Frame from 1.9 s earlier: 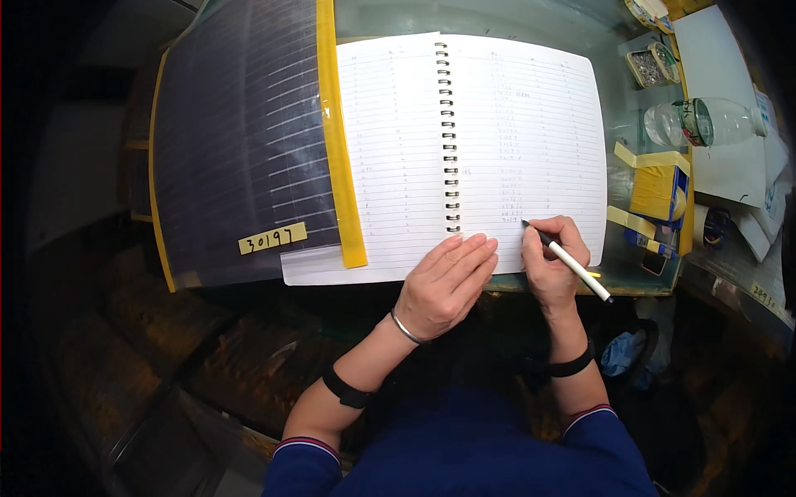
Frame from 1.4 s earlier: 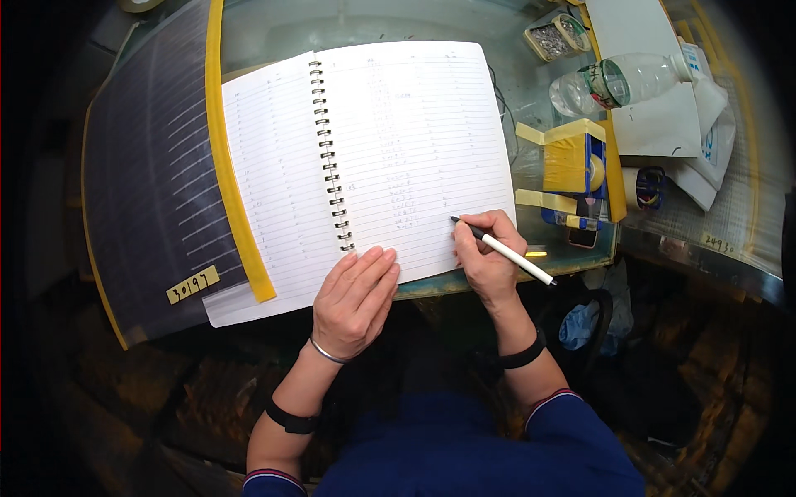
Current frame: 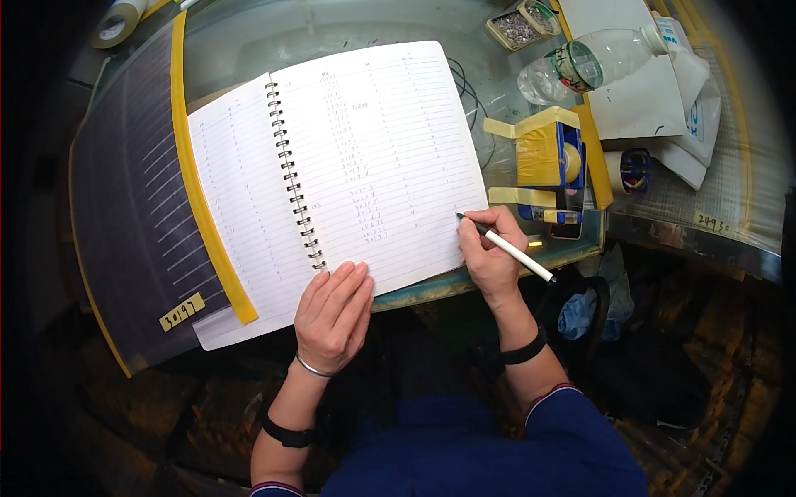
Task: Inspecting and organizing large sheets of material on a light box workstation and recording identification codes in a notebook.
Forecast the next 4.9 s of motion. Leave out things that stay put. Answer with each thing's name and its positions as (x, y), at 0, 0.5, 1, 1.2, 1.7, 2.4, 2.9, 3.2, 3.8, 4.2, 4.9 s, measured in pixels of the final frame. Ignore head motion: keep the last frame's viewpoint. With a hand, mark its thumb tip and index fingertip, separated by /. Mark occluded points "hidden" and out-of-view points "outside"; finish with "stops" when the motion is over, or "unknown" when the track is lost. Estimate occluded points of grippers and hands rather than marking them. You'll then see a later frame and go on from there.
white pen with black grip: (507, 247) (537, 241) (427, 273) (331, 320) (244, 324) (457, 283) (451, 282) (436, 271) (433, 269) (431, 272) (449, 267)
yellow-edged film sleeve 30202 with oval patterns: hidden hidden (94, 283) (97, 276) (73, 275) (97, 255) (141, 221) (127, 231) stops
left hand: (363, 295)/(367, 281) (210, 354)/(196, 342) (133, 307)/(140, 307) (131, 292)/(137, 295) (82, 296)/(83, 292) (109, 361)/(110, 348) (121, 326)/(102, 316) (325, 352)/(328, 335) (347, 317)/(354, 296) stops
right hand: (463, 222)/(468, 220) (504, 211)/(506, 207) (385, 225)/(392, 218) (288, 252)/(300, 247) (219, 271)/(224, 268) (401, 249)/(406, 241) (396, 266)/(401, 256) (382, 251)/(388, 247) (382, 247)/(389, 244) (383, 249)/(391, 245) (399, 247)/(402, 246)

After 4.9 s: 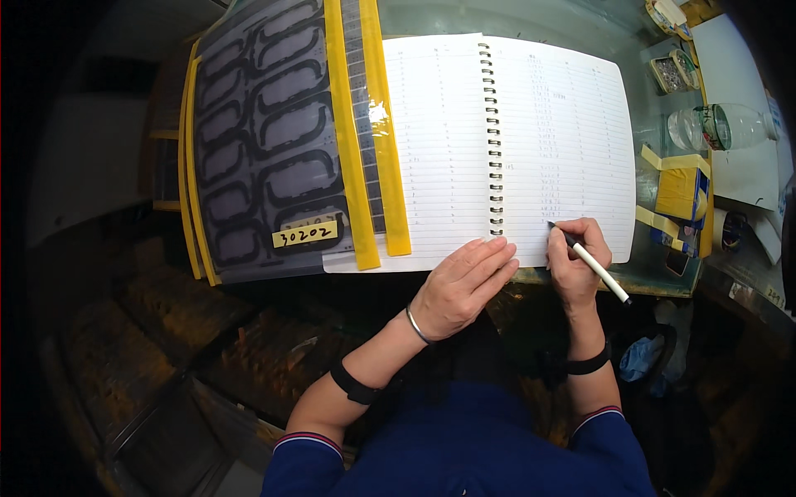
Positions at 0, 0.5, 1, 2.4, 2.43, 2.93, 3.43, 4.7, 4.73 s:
white pen with black grip: (591, 262) (587, 260) (587, 262) (611, 263) (611, 264) (638, 267) (633, 269) (606, 310) (602, 318)
right hand: (553, 231)/(556, 231) (549, 230)/(555, 228) (553, 231)/(558, 230) (579, 231)/(582, 230) (578, 230)/(582, 230) (610, 232)/(612, 232) (607, 233)/(609, 235) (578, 216)/(581, 217) (575, 220)/(578, 221)

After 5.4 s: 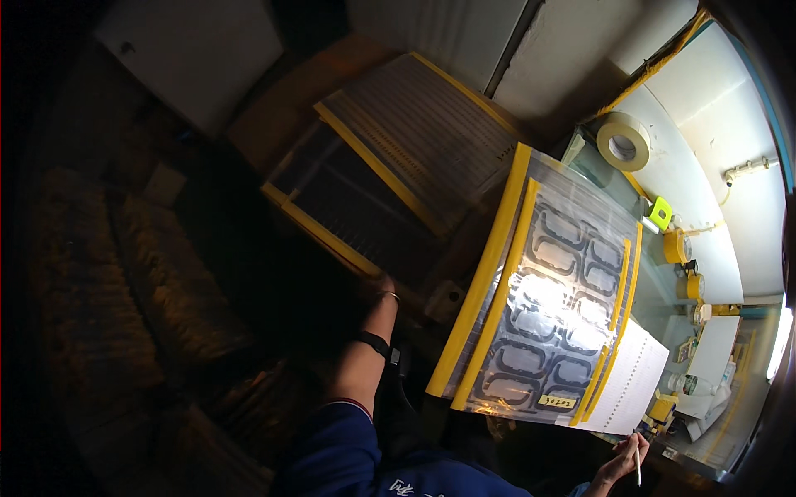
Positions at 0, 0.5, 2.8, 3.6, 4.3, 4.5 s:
white pen with black grip: (637, 457) (632, 462) (618, 435) stops
yellow-edged film sleeve 30199 with rows of stripes: (351, 205) (372, 195) (555, 318) stops
left hand: (381, 271)/(365, 275) (357, 243)/(353, 242) (594, 434)/(605, 429) stops
right hand: (637, 435)/(635, 435) (633, 437)/(631, 438) (613, 420)/(616, 419) stops

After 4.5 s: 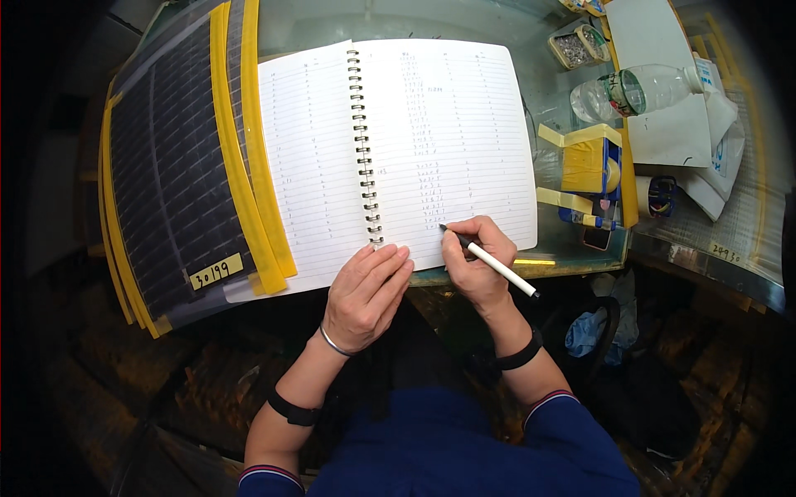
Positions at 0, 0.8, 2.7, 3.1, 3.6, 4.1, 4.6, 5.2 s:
white pen with black grip: (489, 260) (492, 259) (546, 259) (567, 255) (586, 255) (524, 408) (168, 477) (342, 263)
yellow-edged film sleeve 30201 with thin lengthwise lines: hidden hidden hidden (94, 222) (94, 222) (116, 198) (120, 194) (82, 302)
left hand: (400, 283)/(411, 264) (399, 283)/(410, 265) (398, 282)/(408, 266) (408, 282)/(417, 262) (112, 318)/(111, 308) (151, 236)/(160, 231) (155, 198)/(164, 194) (109, 337)/(108, 330)
right hand: (450, 230)/(455, 229) (452, 233)/(458, 231) (513, 229)/(516, 228) (539, 224)/(542, 224) (564, 212)/(562, 211) (413, 224)/(433, 214) (99, 346)/(114, 309) (280, 188)/(289, 191)

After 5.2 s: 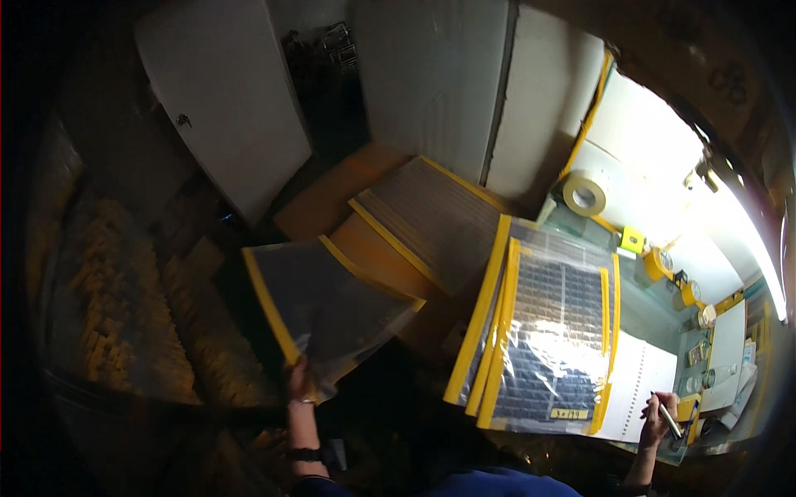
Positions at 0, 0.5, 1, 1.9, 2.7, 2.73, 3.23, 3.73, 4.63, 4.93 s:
white pen with black grip: (667, 415) (677, 436) (658, 450) (641, 448) stops
yellow-edged film sleeve 30201 with thin lengthwise lines: (326, 308) (488, 336) (547, 342) (569, 352) stops
left hand: (306, 353)/(305, 346) (436, 400)/(432, 395) (511, 368)/(503, 355) (614, 448)/(623, 439) stops
right hand: (656, 396)/(655, 398) (669, 423)/(669, 422) (646, 441)/(647, 439) (632, 434)/(634, 434) stops

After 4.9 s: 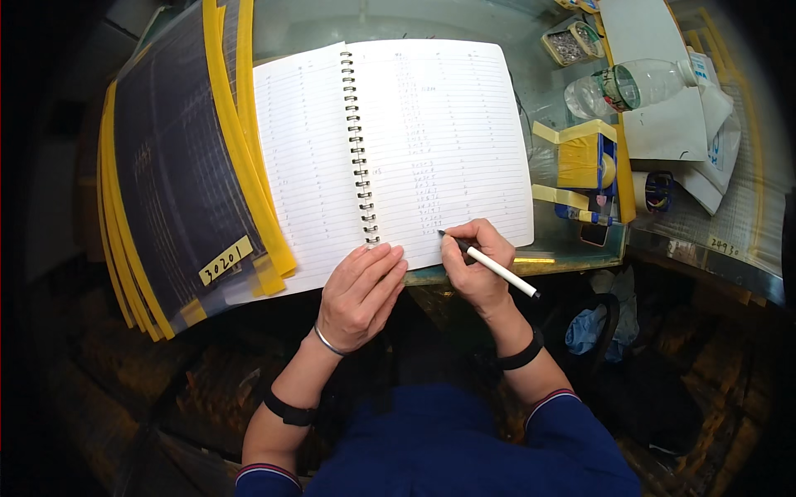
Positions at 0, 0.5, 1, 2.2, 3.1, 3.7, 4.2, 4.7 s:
white pen with black grip: (489, 262) (493, 261) (521, 256) (548, 257) (561, 268) (402, 300) (429, 203) (396, 207)
left hand: (394, 284)/(404, 264) (396, 283)/(404, 264) (395, 284)/(403, 262) (391, 281)/(400, 263) (392, 285)/(399, 265) (472, 425)/(473, 390) (220, 316)/(208, 291) (140, 273)/(146, 271)
right hand: (449, 235)/(454, 234) (452, 235)/(456, 235) (480, 232)/(483, 231) (508, 227)/(512, 227) (535, 232)/(535, 221) (371, 307)/(361, 286) (468, 196)/(452, 139) (236, 310)/(258, 316)

